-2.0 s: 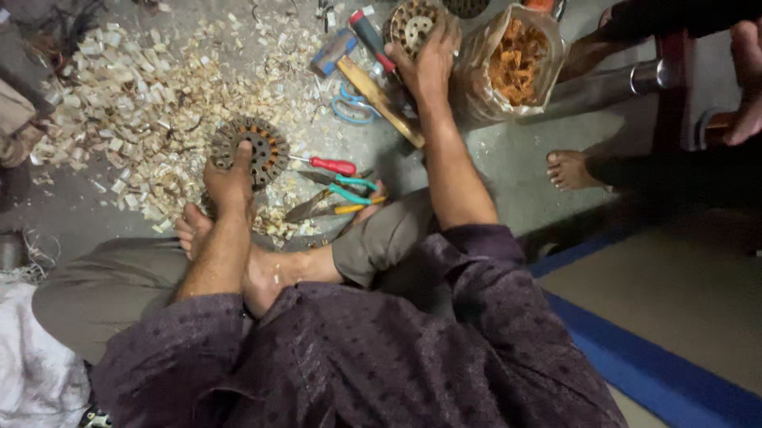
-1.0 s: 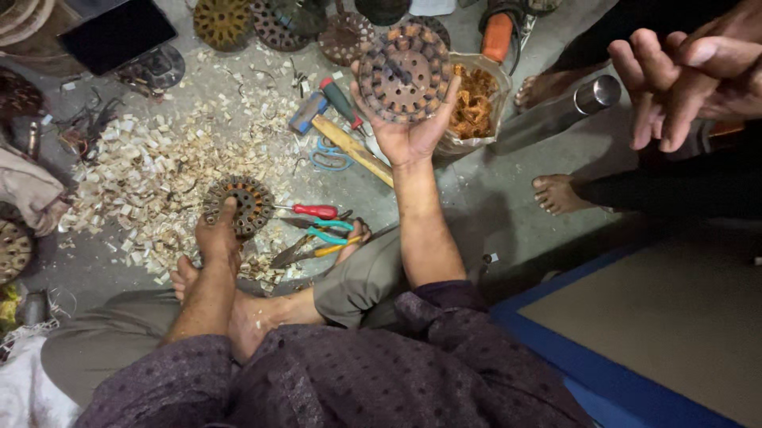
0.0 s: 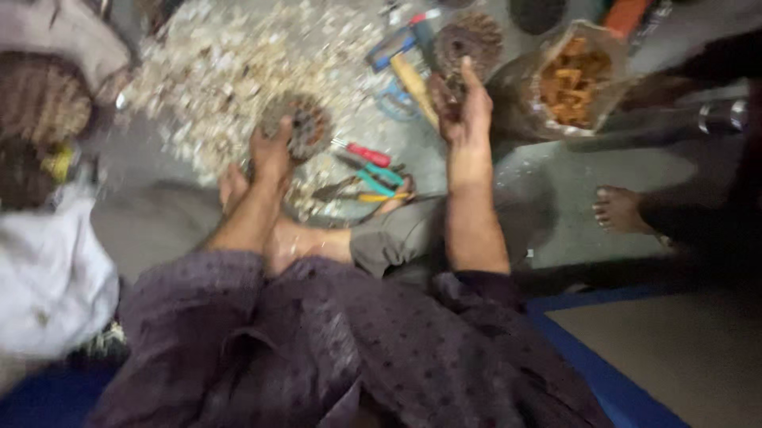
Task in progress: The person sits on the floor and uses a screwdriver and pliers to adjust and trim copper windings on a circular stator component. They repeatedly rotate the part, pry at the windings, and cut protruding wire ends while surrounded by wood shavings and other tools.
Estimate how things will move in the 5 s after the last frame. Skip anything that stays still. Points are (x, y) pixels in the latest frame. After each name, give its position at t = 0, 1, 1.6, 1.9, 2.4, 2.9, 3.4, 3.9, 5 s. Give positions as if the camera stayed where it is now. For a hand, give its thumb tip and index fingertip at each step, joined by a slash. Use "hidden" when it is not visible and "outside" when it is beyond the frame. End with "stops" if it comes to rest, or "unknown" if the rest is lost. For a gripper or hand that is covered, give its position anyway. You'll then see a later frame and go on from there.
round stator with copper windings: (295, 126) (310, 125) (317, 114) (315, 126) (326, 123) (339, 119) (348, 122) (331, 115) (343, 119)
rusty bare round stator: (467, 48) (471, 71) stops
teal-handled pliers: (371, 176) (371, 176) (403, 145) (405, 142) (373, 176) (368, 180) (373, 196) (556, 119) (380, 176)
left hand: (287, 120)/(276, 113) (313, 128)/(292, 119) (321, 116)/(297, 101) (325, 120)/(310, 104) (323, 120)/(304, 115) (340, 121)/(325, 104) (344, 126)/(339, 104) (335, 117)/(317, 103) (345, 118)/(332, 104)
right hand: (462, 63)/(448, 64) (397, 160)/(404, 154) (393, 151)/(402, 147) (409, 143)/(401, 140) (380, 185)/(387, 190) (382, 175)/(384, 195) (395, 183)/(376, 211) (546, 124)/(528, 124) (387, 184)/(394, 187)

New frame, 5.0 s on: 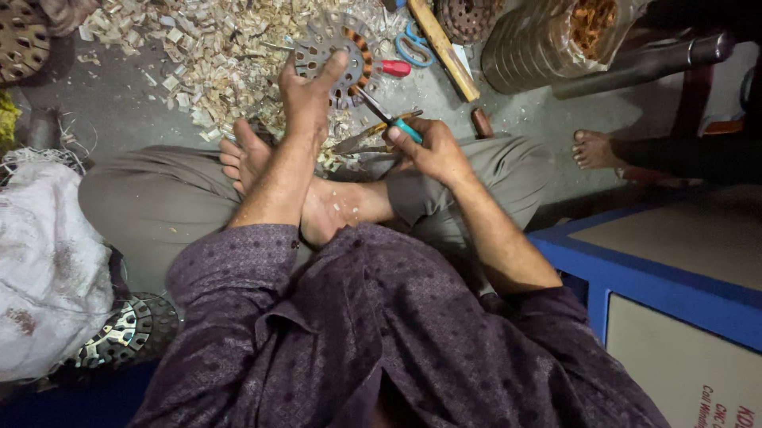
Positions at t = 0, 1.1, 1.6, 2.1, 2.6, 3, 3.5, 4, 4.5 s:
round stator with copper windings: (335, 59) (340, 59) (331, 59) (329, 63) (333, 65) (338, 71) (346, 74) (360, 73) (340, 64)
teal-handled pliers: (394, 122) (456, 116) (541, 82) (443, 122) (396, 134) (397, 130) (373, 144) (397, 187) (591, 63)
left hand: (341, 57)/(318, 42) (343, 48)/(329, 35) (334, 64)/(307, 48) (334, 59)/(313, 43) (336, 60)/(314, 50) (343, 64)/(326, 46) (351, 66)/(342, 48) (361, 79)/(339, 55) (337, 66)/(328, 54)
right hand: (392, 133)/(394, 137) (462, 128)/(452, 140) (551, 83)/(519, 85) (441, 126)/(427, 135) (395, 149)/(403, 156) (393, 143)/(412, 148) (388, 135)/(385, 165) (393, 187)/(398, 204) (588, 69)/(566, 75)

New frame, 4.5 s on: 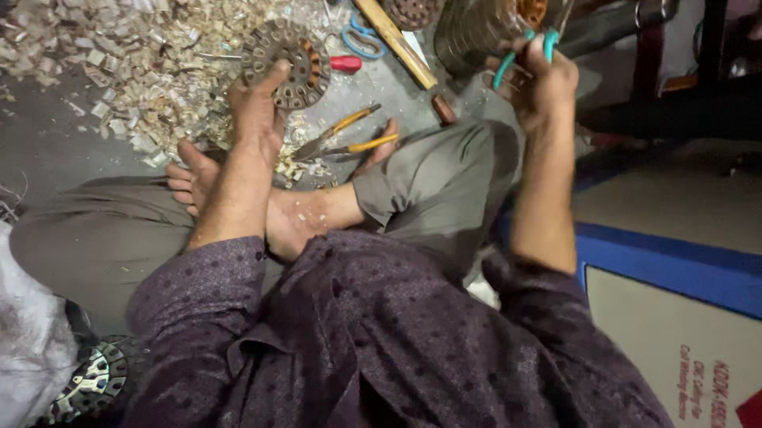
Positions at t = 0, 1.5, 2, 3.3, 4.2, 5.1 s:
teal-handled pliers: (536, 37) (344, 123) (371, 180) (357, 118) (344, 144) (474, 76)
left hand: (282, 66)/(271, 55) (289, 59)/(285, 53) (283, 56)/(276, 50) (292, 62)/(271, 51) (290, 67)/(298, 58) (274, 65)/(252, 57)
right hand: (534, 42)/(514, 51) (348, 125)/(349, 148) (377, 186)/(378, 202) (356, 132)/(370, 135) (361, 141)/(364, 172) (480, 75)/(453, 87)

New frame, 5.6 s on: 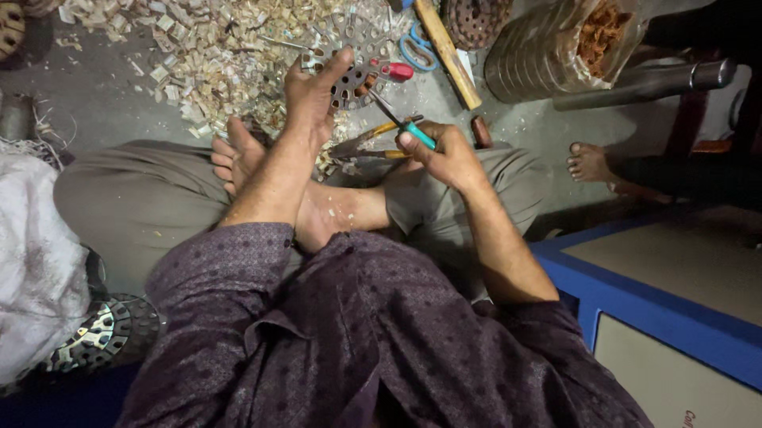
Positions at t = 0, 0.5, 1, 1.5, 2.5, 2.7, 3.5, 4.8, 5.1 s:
round stator with copper windings: (342, 64) (346, 68) (370, 78) (381, 97) (345, 71) (347, 66) (349, 62) (354, 63) (349, 59)
teal-handled pliers: (404, 126) (389, 129) (395, 160) (400, 187) (560, 71) (570, 61) (412, 126) (439, 123) (576, 66)
left hand: (346, 58)/(333, 51) (352, 63)/(340, 49) (366, 77)/(369, 60) (370, 93)/(388, 78) (343, 66)/(338, 63) (343, 64)/(336, 52) (350, 56)/(334, 42) (352, 55)/(340, 46) (356, 61)/(323, 44)
right hand: (403, 142)/(409, 151) (394, 129)/(395, 155) (414, 148)/(415, 186) (414, 163)/(412, 200) (560, 85)/(535, 93) (592, 60)/(561, 66) (412, 137)/(410, 149) (458, 142)/(429, 148) (606, 64)/(574, 63)

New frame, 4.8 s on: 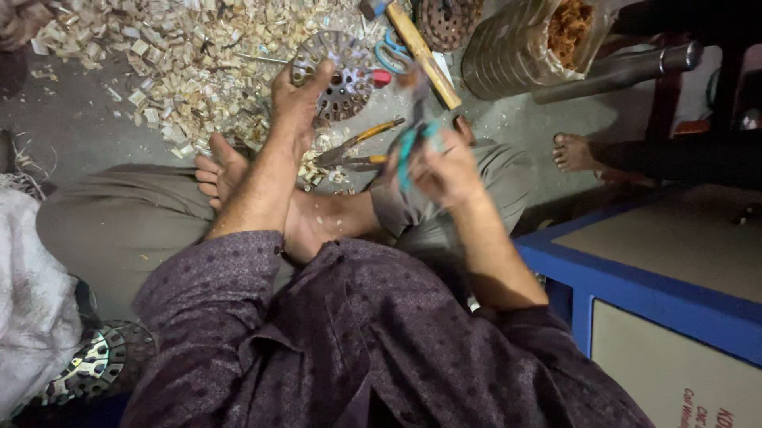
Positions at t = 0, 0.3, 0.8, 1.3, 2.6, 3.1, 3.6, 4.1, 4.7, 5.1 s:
round stator with copper windings: (332, 75) (327, 71) (325, 79) (325, 79) (320, 81) stops
teal-handled pliers: (417, 128) (550, 62) (421, 102) (416, 95) stops
yellow-handled pliers: (338, 155) (338, 155) (338, 155) (354, 144) (379, 126) stops
left hand: (329, 67)/(317, 59) (335, 72)/(300, 58) (338, 78)/(322, 61) (319, 72)/(311, 57) (314, 74)/(312, 66) (305, 72)/(304, 51) (312, 84)/(312, 60) (299, 76)/(306, 62) (312, 76)/(314, 64) (308, 75)/(309, 65)
right hand: (437, 146)/(409, 153) (579, 58)/(548, 59) (415, 114)/(430, 113) (373, 144)/(378, 136) (327, 77)/(325, 66) (336, 79)/(326, 60) (328, 77)/(339, 58) (320, 86)/(321, 75) stops

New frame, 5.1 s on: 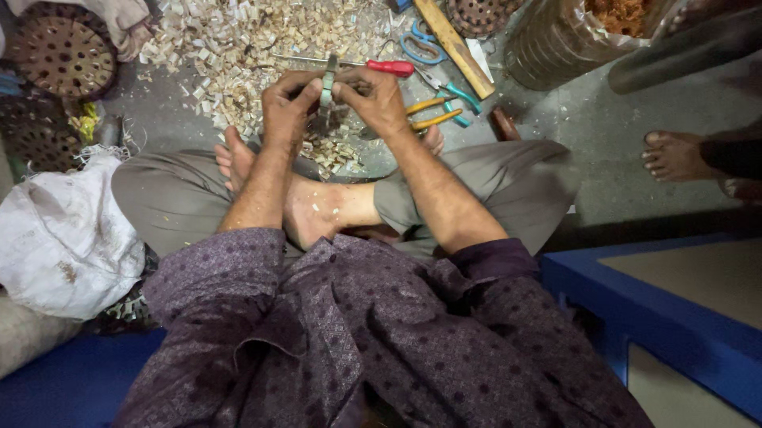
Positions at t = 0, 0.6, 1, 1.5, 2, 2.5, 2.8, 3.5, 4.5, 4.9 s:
teal-handled pliers: (443, 92) (447, 88) (446, 105) (428, 94) (373, 92) (368, 97) (367, 96) (371, 116) (366, 101) (364, 95)
left hand: (319, 83)/(321, 74) (332, 84)/(319, 62) (342, 92)/(331, 68) (339, 86)/(323, 63) (336, 84)/(319, 56) (339, 86)/(321, 47) (340, 90)/(325, 51) (334, 90)/(322, 55) (340, 85)/(324, 70) (346, 92)/(330, 76)
right hand: (335, 88)/(336, 77) (456, 99)/(469, 91) (459, 103)/(472, 98) (425, 109)/(441, 101) (374, 110)/(386, 97) (360, 107)/(384, 110) (357, 104)/(378, 123) (363, 127)/(388, 134) (362, 111)/(383, 115) (360, 106)/(382, 104)

